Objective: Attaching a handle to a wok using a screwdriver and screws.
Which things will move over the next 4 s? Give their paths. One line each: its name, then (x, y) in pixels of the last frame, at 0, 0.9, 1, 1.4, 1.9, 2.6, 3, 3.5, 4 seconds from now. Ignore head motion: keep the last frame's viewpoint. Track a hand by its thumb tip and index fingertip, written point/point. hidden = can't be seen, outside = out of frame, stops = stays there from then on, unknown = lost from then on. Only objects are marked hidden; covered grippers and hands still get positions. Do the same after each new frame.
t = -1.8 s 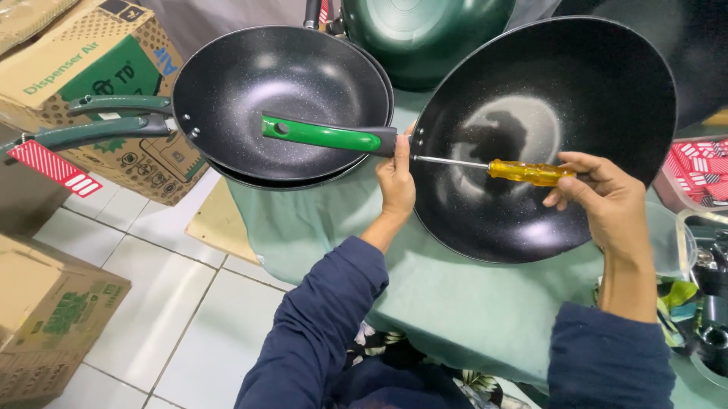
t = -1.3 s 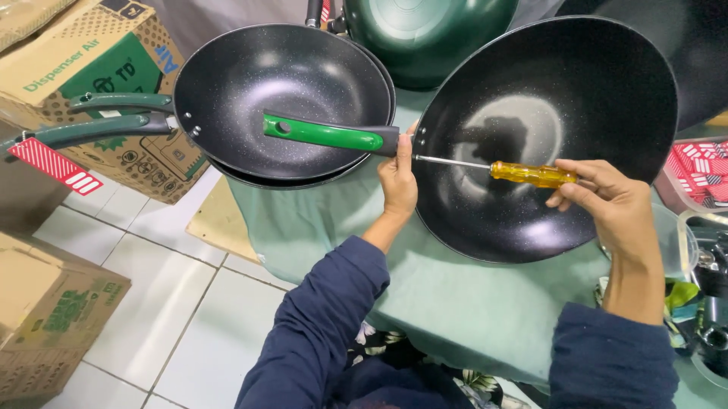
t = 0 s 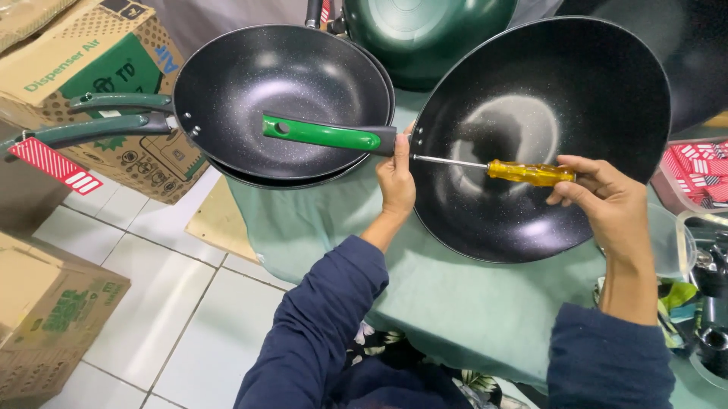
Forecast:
right hand: (561, 190)/(563, 157) (567, 171)/(559, 160) (566, 173)/(558, 159) (563, 184)/(558, 168) (561, 191)/(563, 164) (563, 185)/(569, 151) (556, 190)/(560, 151) (559, 175)/(551, 157) (558, 180)/(555, 154)

